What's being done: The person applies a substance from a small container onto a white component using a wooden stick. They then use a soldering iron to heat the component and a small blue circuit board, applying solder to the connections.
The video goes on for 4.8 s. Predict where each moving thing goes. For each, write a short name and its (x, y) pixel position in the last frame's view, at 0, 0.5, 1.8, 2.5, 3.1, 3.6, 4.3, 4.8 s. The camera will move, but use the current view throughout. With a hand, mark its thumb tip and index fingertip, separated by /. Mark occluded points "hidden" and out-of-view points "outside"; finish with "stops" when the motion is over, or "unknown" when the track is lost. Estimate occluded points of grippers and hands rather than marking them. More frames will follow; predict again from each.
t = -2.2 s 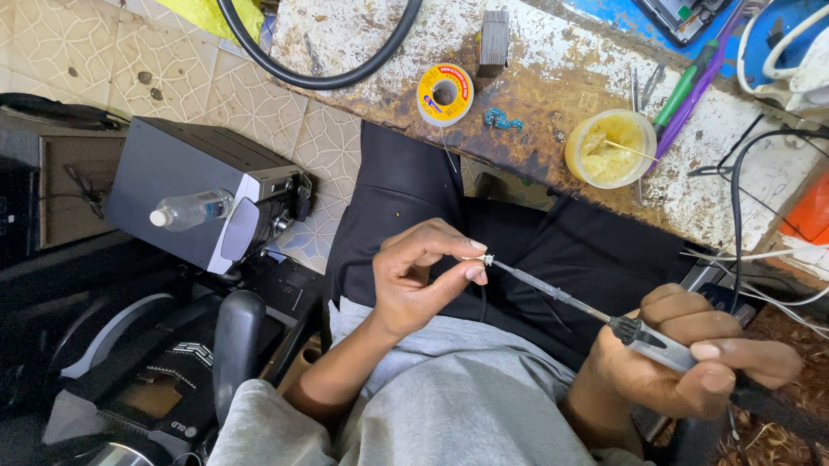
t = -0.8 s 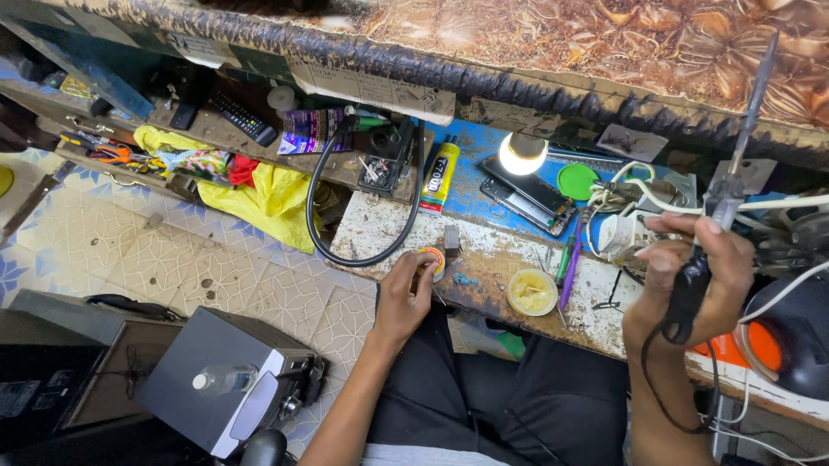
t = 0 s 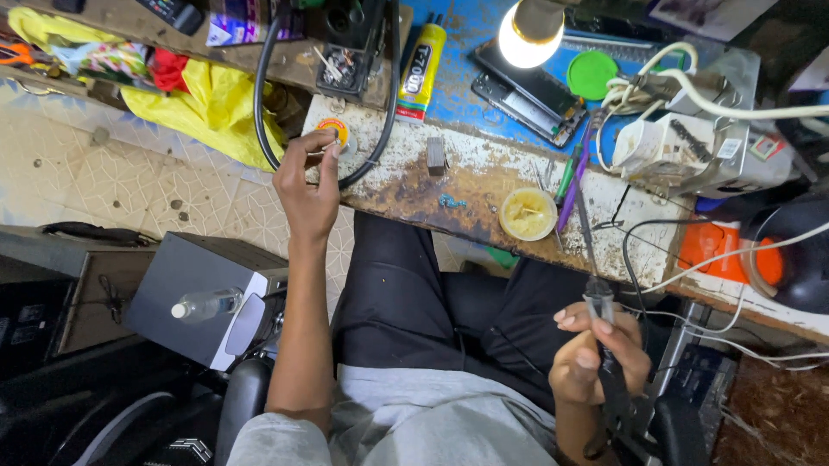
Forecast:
soldering iron: (600, 298) (498, 219) (498, 202) (493, 209) (494, 212) (505, 233) (494, 193) (490, 192)
small white component: (339, 146) (416, 189) (413, 146) (439, 145) (431, 148) (443, 235) (449, 234) (452, 232)
grey laminated metal block: (437, 155) (437, 155) (422, 197) (429, 194) (435, 190) (436, 200) stops
small blue circuit board: (452, 202) (452, 202) (452, 202) (446, 220) (445, 220) (448, 218) stops
left hand: (332, 147)/(332, 138) (413, 192)/(406, 187) (410, 149)/(406, 147) (438, 147)/(435, 150) (428, 152)/(422, 150) (439, 244)/(438, 239) (447, 239)/(440, 241) (450, 239)/(446, 238)
right hand: (588, 353)/(606, 332) (486, 251)/(469, 236) (455, 227)/(459, 219) (459, 236)/(463, 229) (457, 241)/(463, 233) (463, 264)/(471, 253) (456, 229)/(465, 213) (454, 227)/(464, 212)

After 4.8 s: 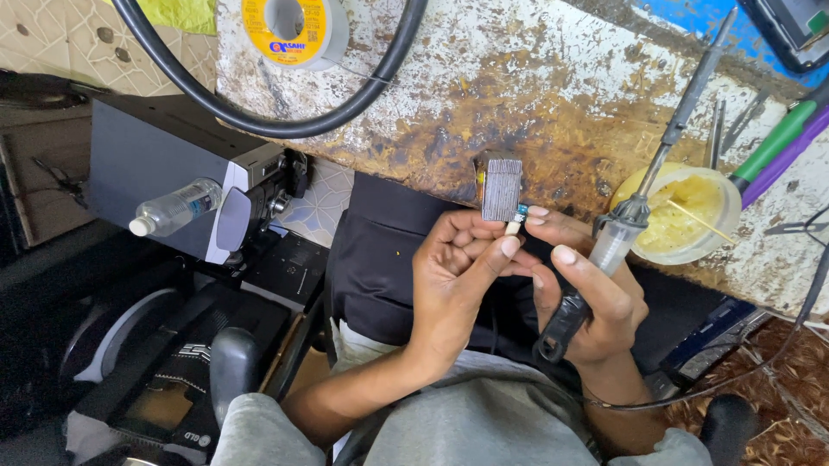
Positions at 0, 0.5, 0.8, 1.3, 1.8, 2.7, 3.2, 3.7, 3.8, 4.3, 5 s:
soldering iron: (626, 220) (630, 216) (630, 216) (620, 211) (597, 221) (619, 222) (641, 242) (592, 212) (602, 217) (598, 125) (593, 153)
small blue circuit board: (521, 211) (523, 211) (522, 211) (522, 209) (522, 210) (522, 213) (467, 206) stops
left hand: (511, 245)/(501, 229) (514, 246)/(510, 230) (505, 242)/(505, 236) (508, 237)/(505, 236) (507, 236)/(502, 232) (516, 223)/(514, 246) (516, 227)/(507, 247) (506, 225)/(503, 244) (505, 225)/(502, 247) (496, 232)/(488, 256) (487, 231)/(483, 259)
right hand: (532, 270)/(559, 253) (535, 269)/(561, 250) (535, 265)/(559, 251) (535, 264)/(557, 249) (529, 259)/(531, 250) (545, 261)/(545, 255) (554, 295)/(572, 278) (530, 256)/(523, 239) (521, 261)/(527, 249) (482, 236)/(514, 194) (475, 231)/(502, 204)

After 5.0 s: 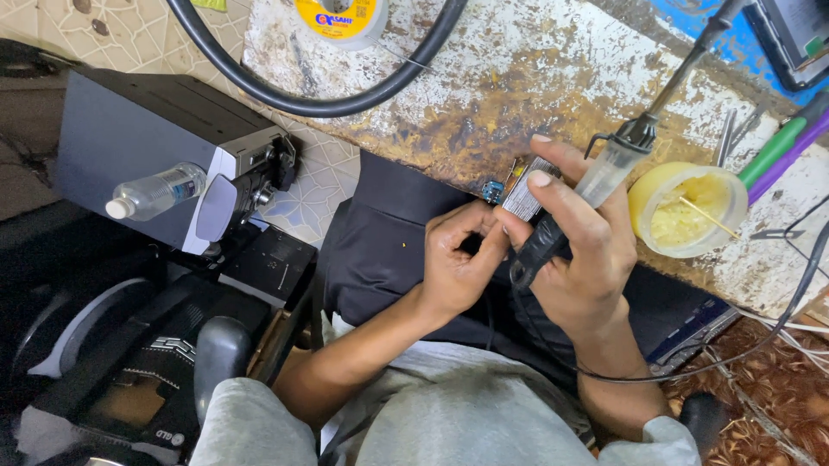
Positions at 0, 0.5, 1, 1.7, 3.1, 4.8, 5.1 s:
soldering iron: (632, 140) (712, 178) (665, 129) (686, 171) (706, 232) (631, 191) (761, 330)
right hand: (505, 215)/(539, 186) (567, 237)/(622, 218) (518, 214)/(573, 189) (566, 237)/(605, 222) (751, 358)/(706, 264) (667, 250)/(672, 229) (803, 388)/(774, 368)

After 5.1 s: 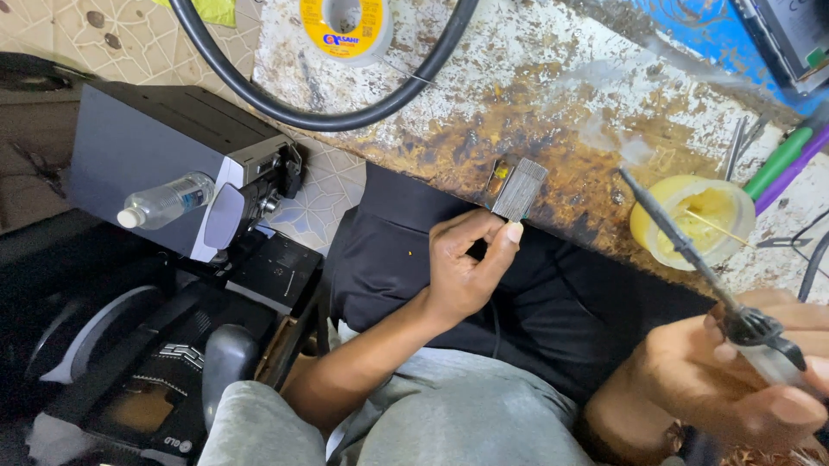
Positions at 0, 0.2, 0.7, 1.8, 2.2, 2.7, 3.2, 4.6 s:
soldering iron: (758, 337) (686, 330) (647, 318) (643, 317) (643, 312) (649, 318) (640, 316) (639, 318)
right hand: (799, 395)/(772, 374) (748, 376)/(707, 365) (714, 364)/(709, 344) (710, 359)/(704, 340) (707, 353)/(703, 335) (719, 362)/(713, 341) (711, 363)/(699, 340) (710, 360)/(698, 341)

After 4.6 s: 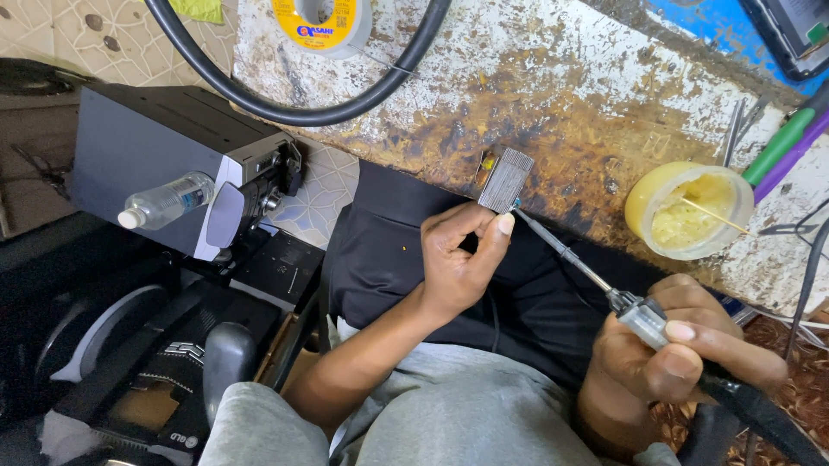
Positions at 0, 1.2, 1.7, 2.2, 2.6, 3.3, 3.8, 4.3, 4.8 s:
soldering iron: (633, 312) (647, 319) (690, 262) (679, 223) (680, 188) (650, 183) (646, 184) (640, 188) (631, 185)
left hand: (506, 218)/(492, 249) (504, 220)/(491, 251) (501, 221)/(492, 253) (497, 221)/(485, 254) (492, 222)/(471, 256) (493, 221)/(468, 256) (492, 222)/(466, 257) (492, 222)/(466, 257) (490, 223)/(461, 261)
right hand: (705, 354)/(695, 335) (722, 372)/(702, 348) (809, 290)/(749, 276) (790, 238)/(751, 221) (784, 176)/(762, 166) (739, 168)/(739, 153) (733, 169)/(738, 150) (730, 184)/(737, 153) (706, 172)/(739, 137)

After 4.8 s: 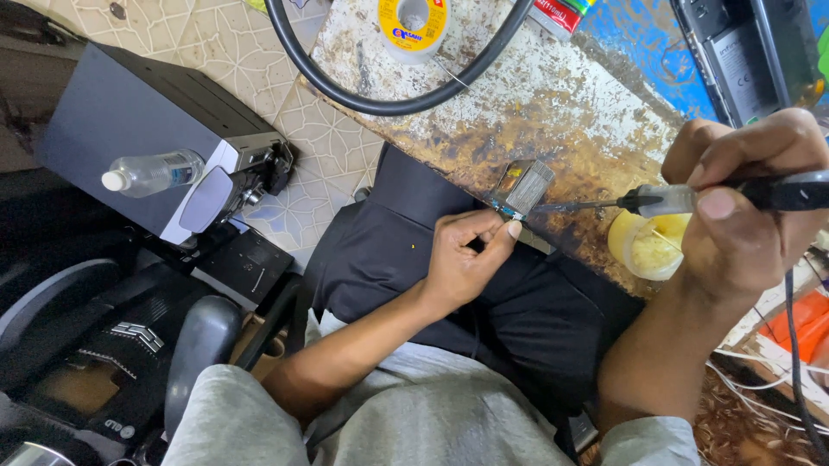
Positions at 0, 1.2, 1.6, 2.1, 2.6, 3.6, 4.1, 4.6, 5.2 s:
soldering iron: (641, 201) (636, 199) (636, 199) (649, 203) (695, 202) (613, 166) (642, 167) (751, 262) (652, 231)
small blue circuit board: (508, 211) (508, 211) (508, 211) (508, 211) (512, 203) (508, 193) (510, 198) (512, 203) (512, 205)
left hand: (515, 223)/(481, 254) (516, 224)/(481, 255) (515, 224)/(482, 255) (516, 224)/(481, 255) (517, 234)/(504, 270) (519, 223)/(513, 252) (520, 226)/(511, 260) (519, 235)/(504, 272) (520, 235)/(503, 275)
right hand: (704, 192)/(724, 174) (690, 186)/(702, 174) (692, 187)/(704, 174) (718, 197)/(731, 176) (793, 243)/(777, 201) (645, 198)/(638, 161) (688, 204)/(680, 164) outside (733, 214)/(708, 207)

